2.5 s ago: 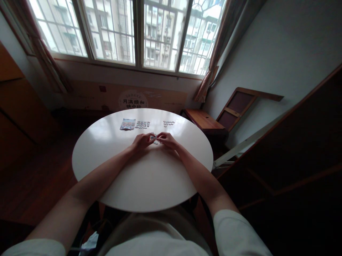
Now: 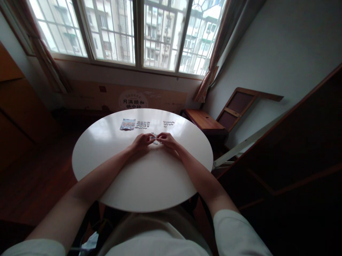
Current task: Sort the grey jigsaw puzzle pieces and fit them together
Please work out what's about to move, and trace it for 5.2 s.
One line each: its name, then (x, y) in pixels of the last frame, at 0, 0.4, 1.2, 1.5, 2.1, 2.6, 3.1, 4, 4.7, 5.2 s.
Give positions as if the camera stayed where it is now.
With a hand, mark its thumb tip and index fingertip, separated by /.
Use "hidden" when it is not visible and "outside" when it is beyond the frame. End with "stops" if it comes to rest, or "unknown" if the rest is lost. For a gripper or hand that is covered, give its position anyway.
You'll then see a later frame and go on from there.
grey jigsaw puzzle piece: (155, 137) (155, 137) (153, 135) (153, 136) (153, 135) (153, 136) (155, 137) (145, 131) (148, 129) (148, 129)
left hand: (155, 139)/(154, 138) (155, 139)/(154, 138) (153, 138)/(154, 134) (153, 138)/(154, 136) (153, 138)/(154, 139) (154, 139)/(154, 138) (156, 141)/(158, 139) (146, 136)/(147, 134) (149, 134)/(149, 135) (151, 134)/(150, 133)
right hand: (155, 140)/(157, 139) (155, 140)/(157, 139) (165, 134)/(166, 134) (169, 137)/(169, 136) (168, 136)/(168, 134) (165, 135)/(167, 135) (156, 138)/(158, 137) (158, 135)/(158, 136) stops

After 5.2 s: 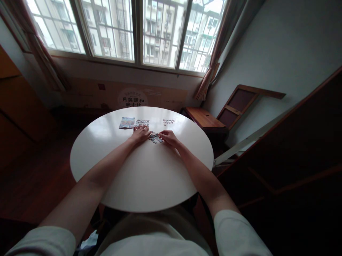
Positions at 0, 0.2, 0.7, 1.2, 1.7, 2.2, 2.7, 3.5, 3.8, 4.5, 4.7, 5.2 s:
right hand: (157, 135)/(159, 136) (159, 134)/(159, 135) (163, 136)/(161, 134) (163, 137)/(160, 135) (164, 137)/(164, 137) (166, 138)/(165, 135) (163, 137)/(162, 136) (163, 137)/(162, 136) (162, 137)/(162, 137) (162, 137)/(162, 137) stops

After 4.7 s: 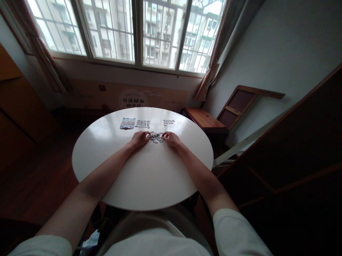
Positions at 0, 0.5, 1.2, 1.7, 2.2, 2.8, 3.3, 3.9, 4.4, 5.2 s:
grey jigsaw puzzle piece: hidden hidden (167, 135) (167, 134) (164, 134) (159, 133) stops
left hand: (149, 136)/(150, 135) (149, 136)/(150, 135) (149, 136)/(150, 135) (149, 136)/(150, 135) (149, 136)/(150, 135) (158, 136)/(156, 133) stops

